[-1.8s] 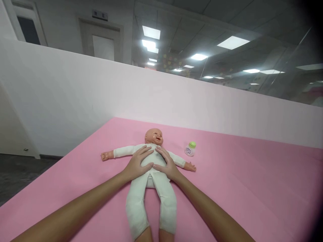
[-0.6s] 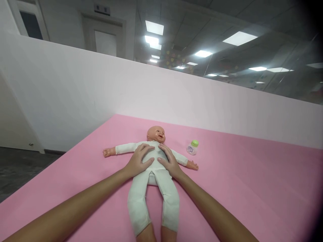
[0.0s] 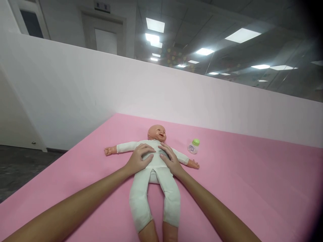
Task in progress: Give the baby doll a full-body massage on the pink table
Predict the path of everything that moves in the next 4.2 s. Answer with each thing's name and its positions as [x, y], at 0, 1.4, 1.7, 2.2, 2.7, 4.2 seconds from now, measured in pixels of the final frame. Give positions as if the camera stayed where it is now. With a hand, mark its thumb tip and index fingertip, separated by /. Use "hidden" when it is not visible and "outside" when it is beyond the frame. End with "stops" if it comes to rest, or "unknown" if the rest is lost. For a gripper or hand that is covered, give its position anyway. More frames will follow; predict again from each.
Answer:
right hand: [161, 155]/[159, 146] [158, 159]/[158, 144] [158, 161]/[159, 145] [161, 155]/[158, 146] [158, 162]/[159, 146] [162, 154]/[161, 149]

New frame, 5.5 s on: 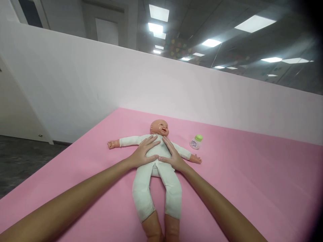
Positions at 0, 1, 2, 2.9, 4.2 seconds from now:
right hand: [159, 158]/[163, 138] [161, 155]/[161, 141] [160, 155]/[162, 139] [161, 154]/[163, 139] [162, 151]/[162, 143]

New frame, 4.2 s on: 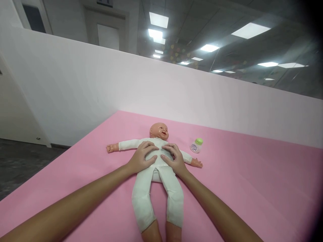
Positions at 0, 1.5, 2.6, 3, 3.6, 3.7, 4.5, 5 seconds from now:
left hand: [157, 156]/[160, 150] [158, 158]/[161, 148] [132, 152]/[135, 143] [123, 150]/[123, 143] [126, 147]/[123, 139] [126, 147]/[123, 138] [127, 146]/[121, 134] [130, 145]/[127, 139]
right hand: [162, 155]/[162, 147] [162, 156]/[161, 145] [181, 156]/[179, 151] [187, 158]/[186, 154] [186, 160]/[186, 156] [187, 160]/[186, 156] [189, 164]/[188, 153] [187, 163]/[189, 154]

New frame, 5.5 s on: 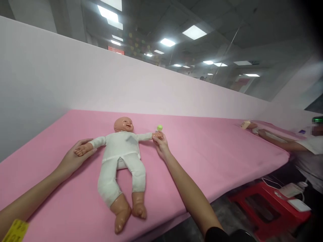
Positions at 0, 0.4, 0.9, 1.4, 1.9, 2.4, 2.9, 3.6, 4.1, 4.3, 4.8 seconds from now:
left hand: [96, 150]/[92, 141] [103, 150]/[98, 142] [106, 149]/[98, 142] unknown
right hand: [154, 138]/[157, 131] [151, 136]/[149, 136] [146, 143]/[148, 135] [147, 136]/[150, 136] [145, 136]/[146, 137] [139, 140]/[141, 133] [141, 139]/[144, 133] [134, 148]/[128, 141] [140, 140]/[141, 137] [142, 139]/[143, 139] [135, 148]/[131, 142]

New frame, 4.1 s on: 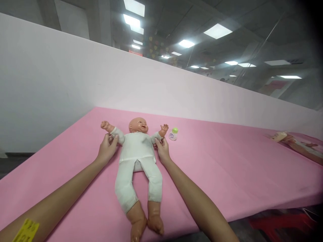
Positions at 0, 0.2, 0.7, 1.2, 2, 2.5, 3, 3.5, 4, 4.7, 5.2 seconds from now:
left hand: [119, 136]/[117, 137] [118, 136]/[115, 137] [125, 144]/[128, 137] [115, 136]/[114, 136] [117, 138]/[113, 136] [124, 143]/[125, 137] [118, 139]/[116, 137] [124, 144]/[126, 137] [117, 138]/[114, 136] [123, 144]/[127, 137] [122, 142]/[122, 137]
right hand: [155, 139]/[156, 137] [157, 138]/[158, 138] [150, 147]/[147, 140] [157, 138]/[158, 139] [154, 141]/[156, 139] [148, 147]/[147, 141] [153, 141]/[154, 139] [149, 149]/[146, 142] [155, 140]/[156, 139] [148, 148]/[146, 142] [151, 142]/[152, 140]

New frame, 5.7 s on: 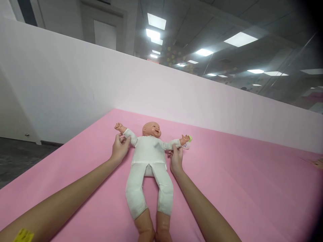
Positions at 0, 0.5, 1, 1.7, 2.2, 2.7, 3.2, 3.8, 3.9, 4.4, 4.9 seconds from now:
left hand: [131, 137]/[126, 134] [139, 145]/[143, 139] [135, 140]/[133, 134] [139, 145]/[144, 138] [139, 143]/[137, 137] [133, 138]/[130, 136] [139, 144]/[141, 140] [132, 137]/[130, 137] [134, 139]/[133, 137] [139, 144]/[143, 138] [134, 139]/[130, 136]
right hand: [174, 144]/[175, 145] [163, 153]/[159, 145] [169, 146]/[170, 144] [162, 154]/[159, 146] [166, 147]/[167, 142] [168, 147]/[170, 143] [162, 151]/[161, 145] [172, 145]/[173, 144] [169, 146]/[171, 143] [162, 152]/[162, 145] [173, 145]/[175, 142]

